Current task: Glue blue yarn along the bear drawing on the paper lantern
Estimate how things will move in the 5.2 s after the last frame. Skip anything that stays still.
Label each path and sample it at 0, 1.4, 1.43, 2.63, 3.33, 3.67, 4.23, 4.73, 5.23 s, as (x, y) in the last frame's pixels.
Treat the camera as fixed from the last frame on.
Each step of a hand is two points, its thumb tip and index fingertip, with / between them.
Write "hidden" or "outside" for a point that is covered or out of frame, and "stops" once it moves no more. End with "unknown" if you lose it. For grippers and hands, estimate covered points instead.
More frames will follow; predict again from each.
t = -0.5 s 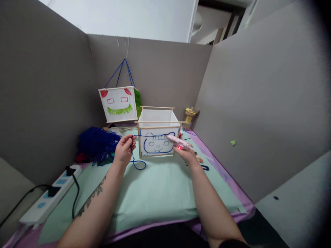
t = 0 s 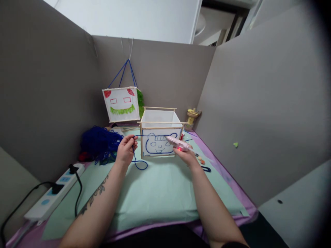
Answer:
pink hot glue gun: (178, 143) hidden hidden (172, 143) (170, 143) (170, 143) (169, 143) (174, 143) (173, 143)

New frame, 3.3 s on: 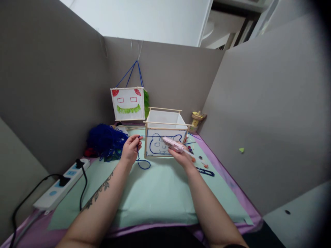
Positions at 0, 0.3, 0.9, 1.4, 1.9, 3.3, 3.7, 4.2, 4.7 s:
pink hot glue gun: (175, 144) (175, 144) (173, 144) (179, 145) (178, 144) (181, 146) (188, 144) (184, 145) (168, 145)
blue yarn strand: (140, 138) (139, 138) (140, 138) (140, 137) (139, 137) (137, 136) (137, 136) (143, 140) (145, 146)
left hand: (140, 138)/(138, 137) (140, 138)/(138, 137) (140, 138)/(138, 137) (139, 138)/(137, 136) (139, 138)/(137, 136) (137, 138)/(135, 135) (137, 138)/(135, 135) (144, 139)/(143, 139) (148, 145)/(146, 147)
right hand: (170, 150)/(172, 150) (170, 150)/(172, 149) (169, 150)/(172, 150) (174, 150)/(174, 147) (173, 150)/(173, 147) (177, 151)/(177, 149) (183, 149)/(183, 146) (180, 152)/(181, 148) (162, 149)/(161, 143)

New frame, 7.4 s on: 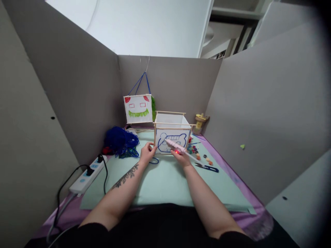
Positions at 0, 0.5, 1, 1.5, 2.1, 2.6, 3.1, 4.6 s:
blue yarn strand: (156, 158) (155, 159) (155, 158) (155, 158) (157, 146) (164, 151) (166, 152) (167, 153)
left hand: (156, 147)/(154, 146) (156, 147)/(154, 146) (157, 147)/(155, 147) (156, 147)/(154, 147) (158, 146)/(156, 143) (166, 154)/(165, 151) (166, 155)/(165, 157) (167, 156)/(166, 158)

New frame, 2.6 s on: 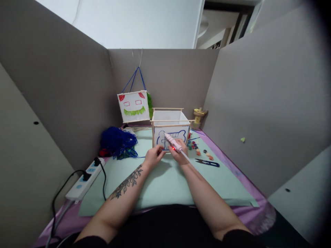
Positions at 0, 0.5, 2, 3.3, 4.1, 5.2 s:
left hand: (165, 152)/(165, 150) (166, 153)/(165, 156) (167, 154)/(166, 157) (167, 155)/(166, 156) (168, 158)/(168, 158) (167, 156)/(165, 155)

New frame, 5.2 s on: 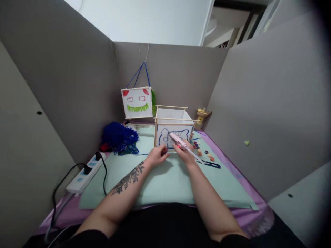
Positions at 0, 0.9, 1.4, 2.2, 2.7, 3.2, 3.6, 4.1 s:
blue yarn strand: (167, 145) (156, 120) (157, 121) (166, 117) (165, 115) (159, 116) stops
left hand: (168, 154)/(166, 153) (154, 121)/(155, 120) (155, 121)/(154, 120) (165, 117)/(165, 115) (164, 115)/(165, 114) (159, 116)/(159, 115) (159, 117)/(158, 116) (157, 117)/(157, 117)

